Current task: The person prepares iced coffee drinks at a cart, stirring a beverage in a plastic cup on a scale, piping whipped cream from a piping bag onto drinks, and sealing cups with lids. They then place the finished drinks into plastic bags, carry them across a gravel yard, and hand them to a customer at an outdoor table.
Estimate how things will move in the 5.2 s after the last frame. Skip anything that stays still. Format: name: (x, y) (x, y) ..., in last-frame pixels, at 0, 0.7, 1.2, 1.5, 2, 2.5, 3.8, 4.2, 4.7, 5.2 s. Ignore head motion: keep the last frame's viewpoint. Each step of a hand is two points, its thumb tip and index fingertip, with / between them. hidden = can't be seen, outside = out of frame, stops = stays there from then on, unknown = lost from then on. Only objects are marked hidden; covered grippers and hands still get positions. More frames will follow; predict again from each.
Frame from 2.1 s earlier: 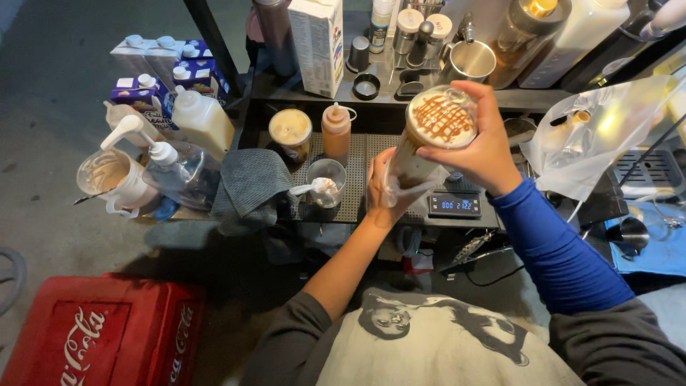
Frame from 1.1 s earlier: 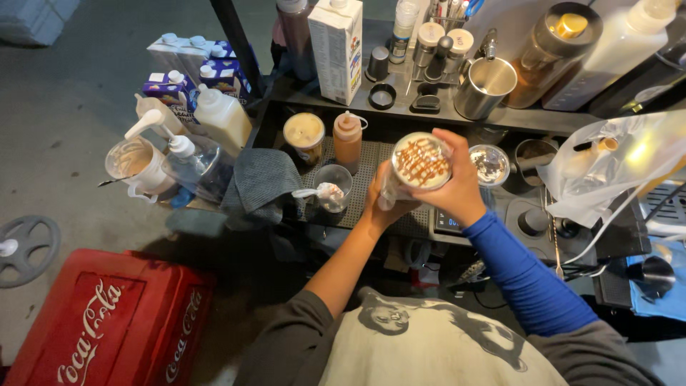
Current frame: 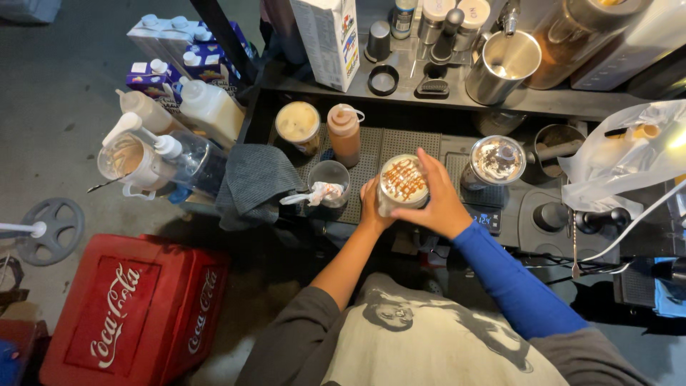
narrow clear plastic cup bag: (394, 200) (410, 198) (414, 197) (416, 198) (417, 194) (414, 195) (417, 168) (417, 177) (408, 180) (407, 174)
left hand: (413, 200)/(399, 173) (415, 209)/(390, 164) (415, 190)/(397, 140) (411, 193)/(398, 149) (409, 195)/(398, 161) (408, 198)/(395, 161) (425, 189)/(403, 145) (420, 202)/(390, 166) (403, 193)/(386, 169) (382, 177)/(380, 171)
right hand: (396, 214)/(421, 152) (427, 211)/(423, 202) (431, 207)/(429, 201) (430, 208)/(429, 195) (432, 186)/(426, 172) (426, 191)/(422, 174) (430, 157)/(430, 143) (420, 142)/(420, 135) (412, 147)/(411, 143) (430, 159)/(433, 140)

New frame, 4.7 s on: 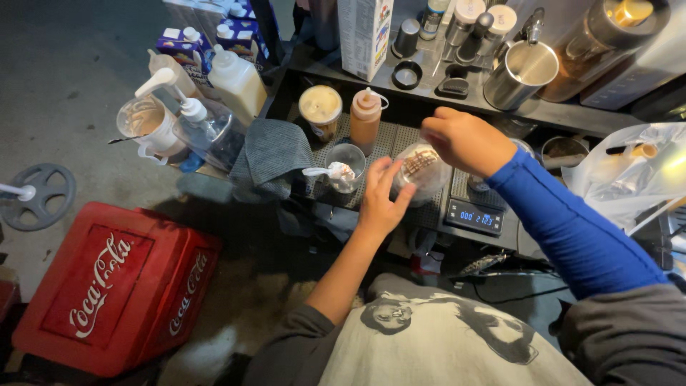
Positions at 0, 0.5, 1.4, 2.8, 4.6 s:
narrow clear plastic cup bag: (422, 170) (429, 169) (438, 176) outside outside
left hand: (411, 188)/(398, 163) (393, 171)/(391, 165) (383, 159)/(384, 153) (547, 124)/(532, 113) outside
right hand: (428, 142)/(427, 138) (443, 156)/(448, 138) (422, 177)/(421, 172) outside outside

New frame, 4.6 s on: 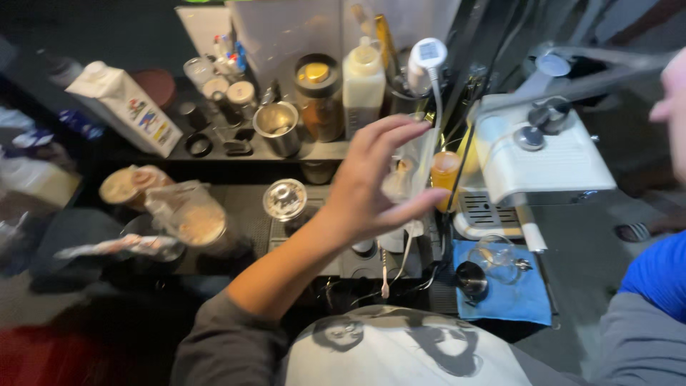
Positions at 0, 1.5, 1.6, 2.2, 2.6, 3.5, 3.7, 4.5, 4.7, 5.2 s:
lidded cup of caramel-drizzled iced coffee: (208, 228) (208, 228) (208, 228) (222, 208) (238, 182) (223, 182) stops
narrow clear plastic cup bag: (191, 216) (164, 223) (157, 223) (196, 191) (222, 168) (205, 162) stops
wide translucent plastic carrier bag: (407, 182) (407, 182) (407, 182) hidden hidden (361, 199) (334, 264) (334, 296) (317, 309) (328, 369)
wrapped black straws: (579, 84) (199, 161) (200, 160) (206, 128) (214, 112) (308, 250) (321, 243) (283, 287) (276, 287) (305, 303)
left hand: (438, 195)/(420, 128) (189, 190)/(188, 187) (188, 188)/(190, 184) (202, 152)/(201, 154) (213, 140)/(209, 139) (307, 221)/(331, 236) (336, 258)/(340, 253) (284, 305)/(285, 296) (287, 320)/(275, 314) (311, 329)/(298, 333)
right hand: (616, 109)/(616, 93) (196, 206)/(190, 202) (190, 215)/(182, 202) (245, 174)/(255, 172) (256, 153)/(264, 148) (365, 268)/(371, 264) (337, 345)/(341, 334) (306, 302)/(301, 294) (301, 310)/(298, 307) (356, 361)/(356, 361)

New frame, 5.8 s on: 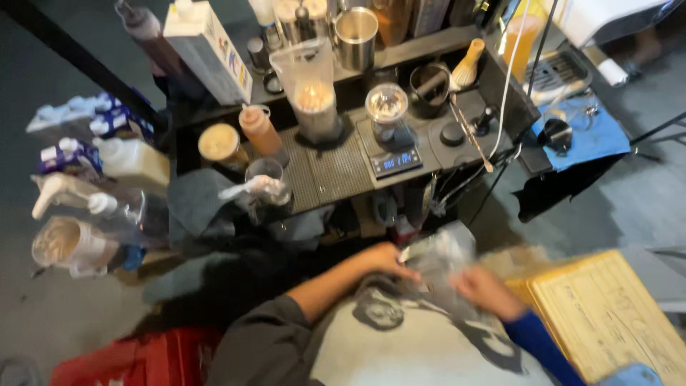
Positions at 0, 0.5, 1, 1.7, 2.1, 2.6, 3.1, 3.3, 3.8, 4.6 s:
wide translucent plastic carrier bag: (442, 263) (408, 239) (368, 198) (349, 186) (365, 144) (377, 132) (393, 145) (394, 146) (379, 156) (371, 152)
lidded cup with whipped cream and cookie topping: (386, 107) (386, 107) (386, 107) (383, 60) (343, 24) (332, 131) (357, 139) (348, 148) (332, 151) (334, 152)
wrapped black straws: (413, 253) (354, 211) (330, 178) (311, 121) (287, 96) (314, 158) (343, 175) (342, 183) (330, 213) (335, 213)
left hand: (415, 281)/(408, 265) (352, 211)/(356, 195) (317, 195)/(317, 177) (301, 153)/(307, 140) (309, 114)/(307, 95) (330, 147)/(311, 125) (365, 186)/(340, 155) (362, 179)/(338, 158) (342, 192)/(318, 185) (347, 175)/(328, 155)
right hand: (449, 279)/(460, 285) (403, 203)/(413, 221) (386, 132)/(391, 83) (383, 84)/(368, 33) (343, 54)/outside (334, 154)/(333, 103) (365, 166)/(364, 115) (350, 170)/(347, 122) (344, 176)/(339, 133) (337, 172)/(332, 133)

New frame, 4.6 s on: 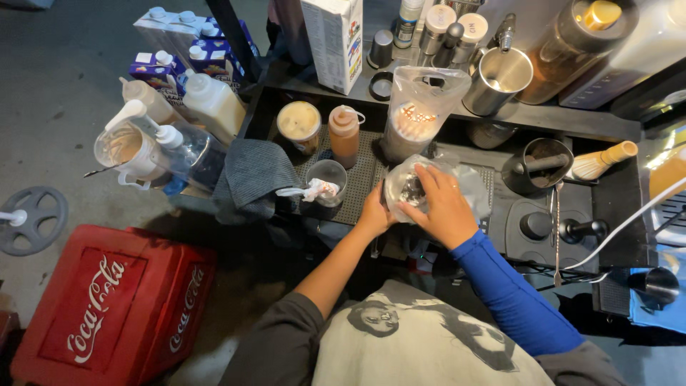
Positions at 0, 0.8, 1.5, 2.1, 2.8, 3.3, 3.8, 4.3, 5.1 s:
wide translucent plastic carrier bag: (442, 191) (439, 190) (435, 181) (431, 194) (431, 194) (431, 194) (420, 177) (404, 185) (406, 180)
lidded cup with whipped cream and cookie topping: (411, 191) (402, 176) stops
lidded cup of plain iced latte: (300, 125) (300, 125) (300, 125) (300, 125) (308, 118) (445, 136) (523, 152) (429, 177) (415, 193)
wrapped black straws: (376, 236) (368, 169) (362, 135) (280, 132) (212, 231) (359, 231) (399, 187) (358, 178) hidden
left hand: (408, 207)/(398, 175) (380, 170)/(384, 156) (382, 124)/(388, 99) (272, 121)/(303, 107) (202, 209)/(213, 204) (380, 226)/(364, 233) (419, 191)/(412, 185) (384, 168)/(369, 151) (429, 216)/(398, 195)
right hand: (401, 207)/(418, 166) (487, 169)/(490, 167) (505, 163)/(510, 159) (357, 118)/(361, 94) (311, 142)/(287, 101) (467, 176)/(419, 103) (544, 194)/(499, 112) (435, 205)/(413, 154) (411, 211)/(409, 164)

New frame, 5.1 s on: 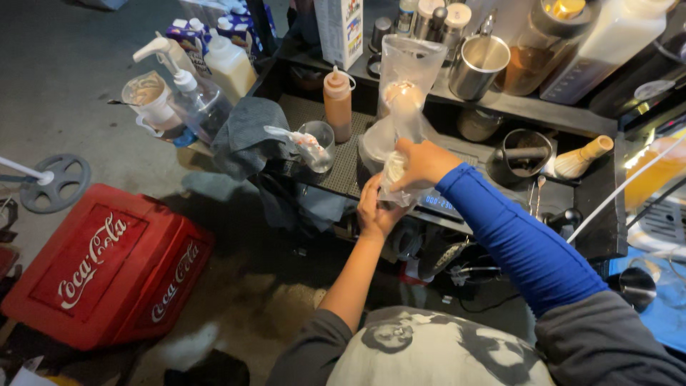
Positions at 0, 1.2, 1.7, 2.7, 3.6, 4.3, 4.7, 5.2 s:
wide translucent plastic carrier bag: (394, 166) (396, 170) (401, 165) (388, 182) (396, 171) (405, 165) (403, 160) (397, 159)
wrapped black straws: hidden (358, 231) (425, 220) (379, 147) hidden hidden hidden hidden
left hand: (411, 200)/(383, 174) (371, 207)/(358, 199) (419, 242)/(433, 227) (366, 135)/(367, 153) (378, 171)/(368, 183) (411, 189)/(388, 167) (434, 230)/(415, 174) (437, 228)/(414, 175)
right hand: (393, 189)/(398, 148) (392, 210)/(408, 154) (418, 223)/(412, 217) (389, 135)/(391, 133) (422, 154)/(432, 155) (431, 184)/(451, 185) (436, 165)/(445, 172) (428, 140)/(453, 136)

